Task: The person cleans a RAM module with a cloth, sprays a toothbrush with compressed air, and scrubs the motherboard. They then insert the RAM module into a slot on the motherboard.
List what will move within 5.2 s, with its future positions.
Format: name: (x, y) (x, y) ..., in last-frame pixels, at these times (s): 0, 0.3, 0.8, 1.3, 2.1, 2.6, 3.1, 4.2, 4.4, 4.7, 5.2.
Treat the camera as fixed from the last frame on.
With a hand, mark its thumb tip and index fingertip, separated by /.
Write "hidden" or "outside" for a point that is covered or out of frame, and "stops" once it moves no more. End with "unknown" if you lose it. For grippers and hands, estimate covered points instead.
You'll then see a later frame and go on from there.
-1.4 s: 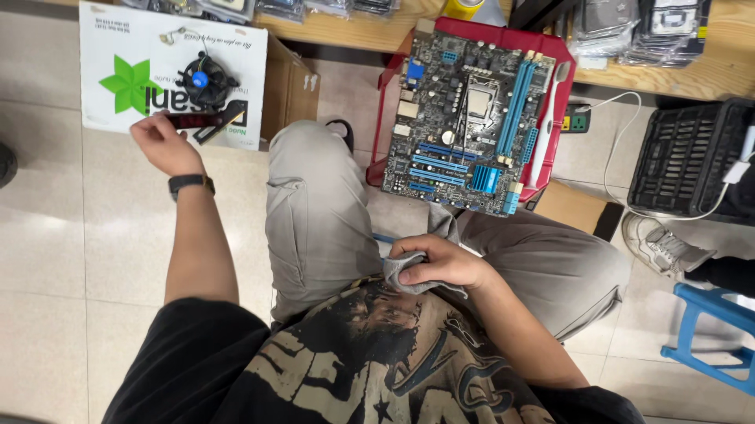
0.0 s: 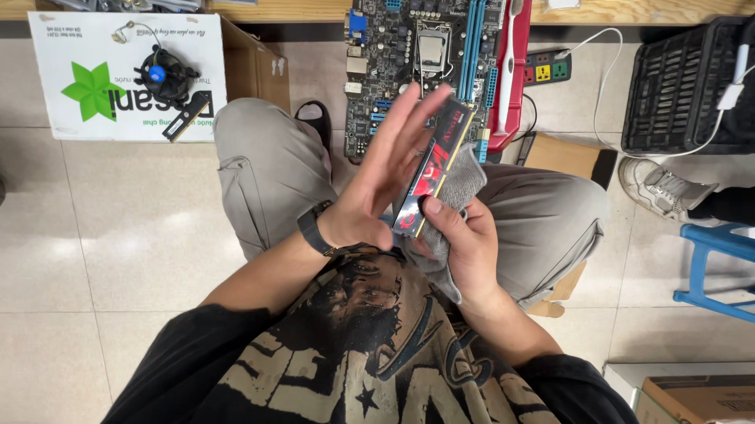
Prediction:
grey cloth: (458, 200) (457, 209) (469, 209) (454, 197) (452, 194) (467, 201) (469, 202) (471, 206) (474, 205) (483, 203) (486, 201)
red and black RAM module: (434, 167) (433, 176) (453, 183) (435, 178) (434, 174) (449, 181) (451, 183) (455, 187) (459, 182) (468, 177) (471, 174)
black RAM module with white label: (186, 115) (186, 115) (186, 115) (195, 122) (223, 47) (371, 94) (395, 89) (395, 123) (371, 92) (290, 71) (327, 119)
left hand: (384, 249)/(417, 95) (389, 283)/(435, 109) (131, 59)/(146, 61) (223, 148)/(166, 113) (255, 80)/(237, 86) (369, 119)/(403, 96) (390, 120)/(412, 126) (420, 150)/(400, 164) (392, 130)/(382, 123) (311, 102)/(303, 87) (341, 113)/(353, 111)
right hand: (433, 208)/(430, 217) (433, 219)/(429, 225) (452, 217)/(447, 224) (432, 209)/(436, 220) (432, 208)/(429, 209) (447, 214)/(445, 213) (447, 217)/(443, 218) (450, 220)/(447, 220) (450, 219)/(451, 210) (448, 211)/(448, 210) (450, 208)/(447, 208)

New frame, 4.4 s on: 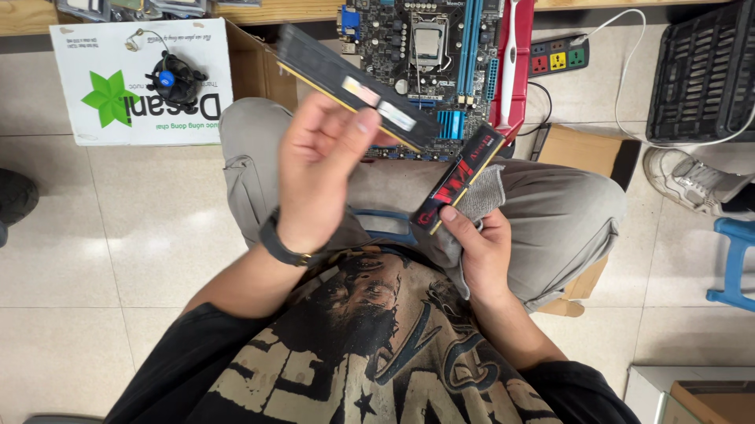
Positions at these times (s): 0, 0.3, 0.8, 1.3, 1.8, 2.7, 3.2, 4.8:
grey cloth: (474, 203) (481, 201) (483, 199) (475, 199) (467, 200) (466, 191) stops
red and black RAM module: (459, 179) (466, 174) (468, 171) (459, 170) (459, 168) (456, 161) stops
black RAM module with white label: (356, 90) (278, 71) (319, 118) (296, 128) (337, 149) (344, 143) (360, 151) hidden
left hand: (375, 129)/(366, 122) (296, 102)/(288, 87) (327, 112)/(342, 110) (292, 100)/(352, 111) (363, 91)/(398, 161) (384, 90)/(408, 164) (413, 99)/(431, 194) unknown
right hand: (449, 217)/(450, 209) (443, 210)/(445, 209) (444, 206)/(443, 207) (441, 207)/(440, 212) (443, 204)/(446, 207) (443, 197)/(443, 196) (445, 194)/(446, 190) (447, 193)/(449, 196)

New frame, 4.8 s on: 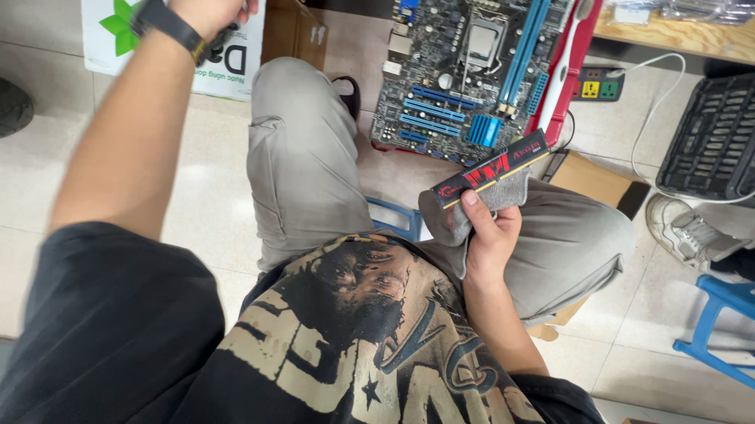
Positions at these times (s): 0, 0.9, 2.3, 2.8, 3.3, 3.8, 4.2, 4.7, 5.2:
grey cloth: (490, 203) (460, 206) (532, 237) (473, 191) (489, 183) (442, 212) (443, 197) (466, 181) (428, 221)
red and black RAM module: (490, 168) (444, 182) (471, 192) (453, 195) (453, 196) (450, 188) (445, 186) (450, 197) (455, 221)
black RAM module with white label: hidden (238, 61) (253, 63) stops
right hand: (470, 200)/(471, 204) (425, 211)/(434, 214) (557, 253)/(565, 217) (461, 231)/(467, 195) (469, 224)/(465, 204) (431, 242)/(422, 222) (445, 243)/(442, 199) (460, 227)/(448, 200) (428, 249)/(431, 218)

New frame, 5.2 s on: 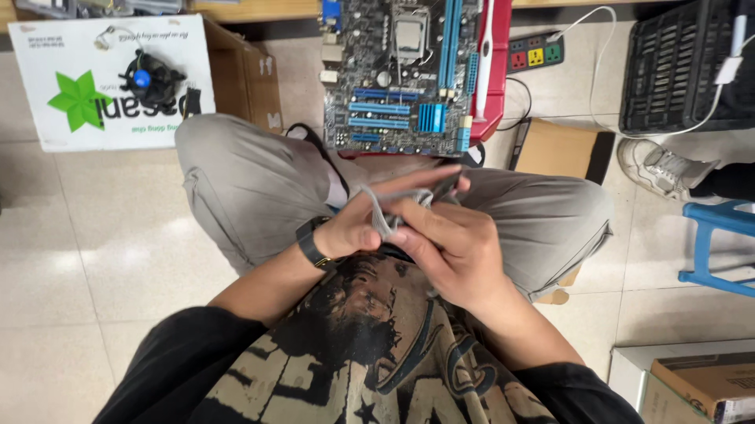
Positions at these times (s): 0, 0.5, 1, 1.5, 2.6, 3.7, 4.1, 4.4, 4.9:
grey cloth: (393, 210) (440, 203) (427, 204) (427, 201) (449, 172) (444, 189) (478, 161) (491, 181) (466, 170)
red and black RAM module: (415, 203) (411, 226) (399, 225) (395, 215) (416, 203) (420, 198) (428, 228) (424, 220) (419, 195)
left hand: (377, 255)/(462, 175) (374, 275)/(456, 203) (347, 260)/(436, 199) (324, 218)/(434, 185) (430, 187)/(430, 200) (423, 175)/(417, 202) (445, 211)/(432, 226) (441, 210)/(437, 218) (427, 205)/(435, 198)
right hand: (399, 236)/(394, 205) (438, 228)/(430, 218) (431, 224)/(421, 213) (430, 220)/(424, 209) (448, 167)/(445, 176) (444, 191)/(442, 187) (486, 158)/(474, 167) (501, 167)/(501, 170) (455, 183)/(457, 170)

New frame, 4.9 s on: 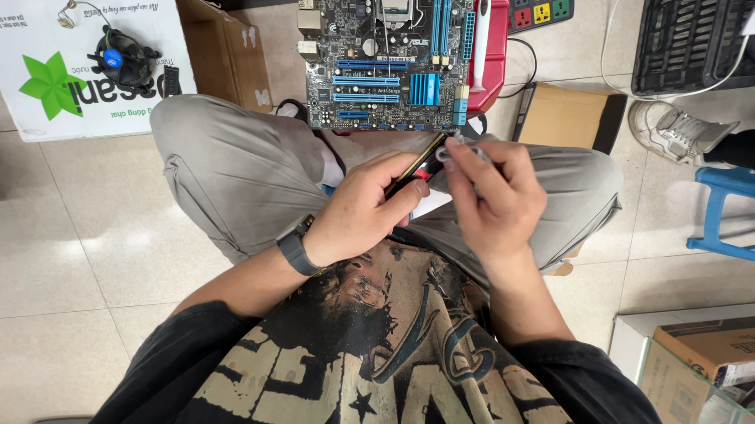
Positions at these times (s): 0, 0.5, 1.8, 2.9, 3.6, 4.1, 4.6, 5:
grey cloth: (462, 151) (462, 158) (458, 171) (414, 178) (432, 168) (405, 202) (470, 156) (458, 164)
red and black RAM module: (413, 179) (419, 179) (416, 176) (412, 153) (408, 153) (406, 154) (422, 172) (423, 161)
left hand: (422, 189)/(431, 181) (426, 185)/(448, 163) (404, 165)/(443, 162) (391, 150)/(437, 146) (385, 137)/(432, 141) (376, 138)/(429, 142) (412, 159)/(452, 146) (411, 156)/(446, 132)
right hand: (451, 165)/(453, 151) (453, 157)/(456, 149) (437, 162)/(441, 154) (407, 184)/(409, 183) (422, 169)/(421, 171) (394, 197)/(392, 196) (449, 150)/(459, 143) (445, 159)/(457, 143)

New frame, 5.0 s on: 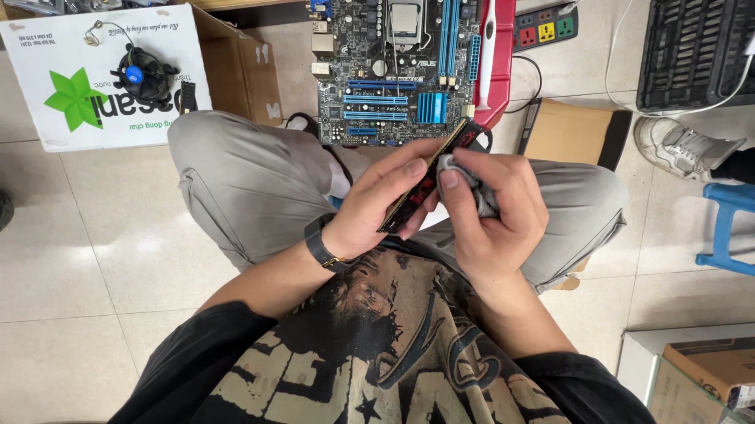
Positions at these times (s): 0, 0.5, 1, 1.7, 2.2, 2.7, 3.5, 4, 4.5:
grey cloth: (464, 180) (453, 194) (431, 202) (452, 194) (436, 186) (454, 171) (454, 177) (459, 175) (462, 165)
red and black RAM module: (429, 177) (420, 174) (411, 174) (423, 187) (424, 192) (424, 199) (412, 188) (414, 194) (408, 190)
left hand: (418, 172)/(452, 149) (409, 159)/(448, 143) (399, 153)/(435, 138) (413, 166)/(448, 163) (417, 173)/(449, 178) (419, 176)/(448, 185) (404, 161)/(432, 195) (416, 166)/(431, 209) (408, 165)/(431, 206)
right hand: (450, 176)/(463, 160) (434, 186)/(443, 182) (418, 205)/(404, 196) (446, 195)/(429, 192) (445, 193)/(437, 182) (451, 186)/(448, 172) (449, 200)/(434, 174) (452, 199)/(437, 171) (455, 200)/(439, 169)

